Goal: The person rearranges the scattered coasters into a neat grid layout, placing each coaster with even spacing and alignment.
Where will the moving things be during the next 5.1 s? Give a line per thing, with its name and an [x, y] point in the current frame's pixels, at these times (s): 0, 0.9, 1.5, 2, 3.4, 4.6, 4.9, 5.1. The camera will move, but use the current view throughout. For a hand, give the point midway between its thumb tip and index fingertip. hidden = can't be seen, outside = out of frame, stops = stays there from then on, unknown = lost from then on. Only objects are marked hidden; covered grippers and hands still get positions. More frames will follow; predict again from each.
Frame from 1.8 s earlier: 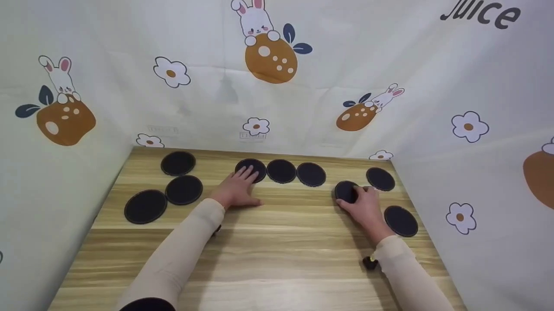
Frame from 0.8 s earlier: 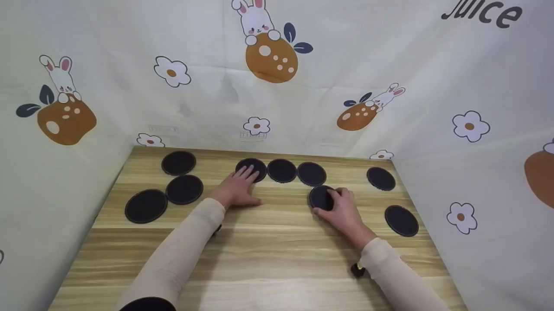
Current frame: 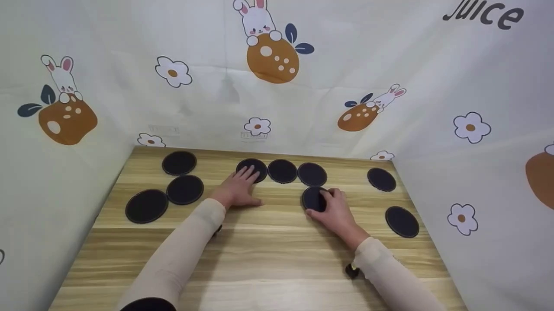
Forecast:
round black coaster: [402, 222] [402, 222] [402, 222] [402, 222] [401, 220] [392, 209] [385, 206] [377, 203]
right hand: [310, 203] [310, 204] [313, 203] [349, 202] [397, 223] [388, 214] [382, 209] [374, 206]

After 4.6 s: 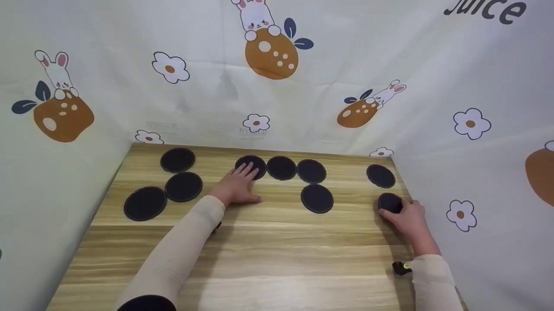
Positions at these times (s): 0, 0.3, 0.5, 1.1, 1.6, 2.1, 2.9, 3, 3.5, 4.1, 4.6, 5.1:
round black coaster: [391, 206] [384, 202] [376, 199] [352, 193] [333, 188] [318, 187] [296, 187] [294, 186] [287, 185] [283, 188] [282, 193] [282, 194]
right hand: [387, 211] [381, 206] [373, 203] [349, 197] [330, 192] [314, 191] [293, 190] [290, 189] [283, 188] [279, 190] [277, 195] [277, 197]

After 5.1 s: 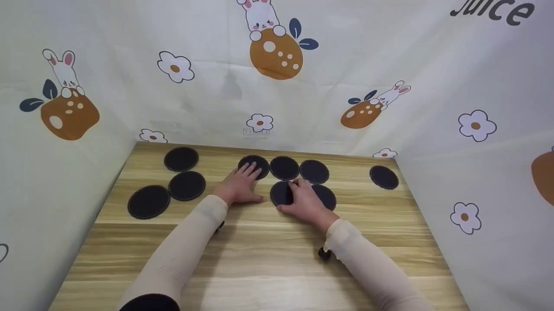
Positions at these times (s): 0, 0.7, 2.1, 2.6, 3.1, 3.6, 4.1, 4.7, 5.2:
left hand: [260, 187] [259, 186] [260, 185] [252, 175] [236, 179] [220, 177] [201, 178] [189, 182] [190, 185]
right hand: [280, 197] [281, 197] [302, 188] [309, 190] stops

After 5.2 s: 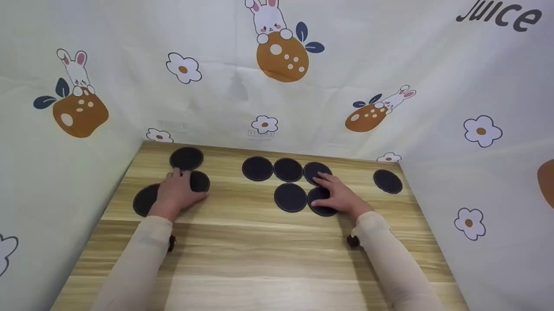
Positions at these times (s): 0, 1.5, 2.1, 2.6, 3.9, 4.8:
round black coaster: [193, 184] [223, 185] [242, 191] [251, 195] [257, 197] [257, 197]
left hand: [194, 185] [222, 188] [242, 195] [253, 197] [260, 201] [260, 201]

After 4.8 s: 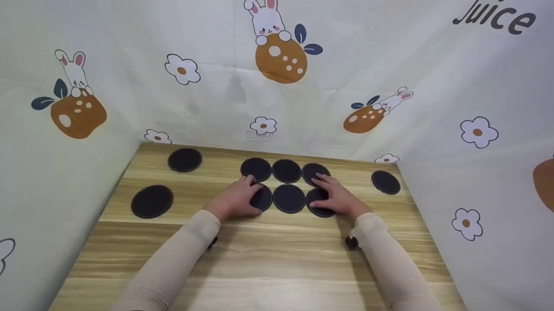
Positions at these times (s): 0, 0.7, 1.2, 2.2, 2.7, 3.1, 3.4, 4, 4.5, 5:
round black coaster: [152, 201] [152, 201] [152, 201] [152, 201] [153, 201] [154, 201] [154, 200] [167, 198] [187, 199] [210, 207]
left hand: [259, 202] [257, 201] [239, 194] [165, 195] [159, 196] [158, 200] [157, 202] [169, 201] [187, 200] [211, 207]

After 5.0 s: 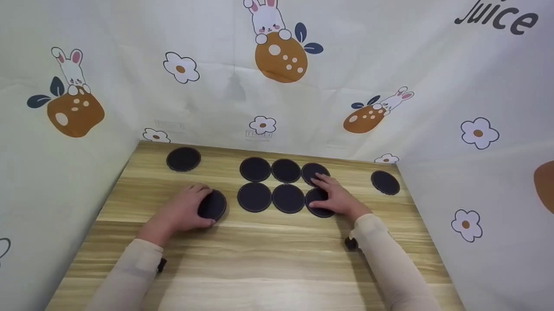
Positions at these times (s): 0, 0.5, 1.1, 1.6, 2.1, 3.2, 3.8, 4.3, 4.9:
round black coaster: [209, 206] [226, 212] [247, 221] [250, 226] stops
left hand: [209, 207] [227, 214] [248, 223] [253, 228] [253, 231] [255, 234] [256, 233] [234, 203] [195, 167]

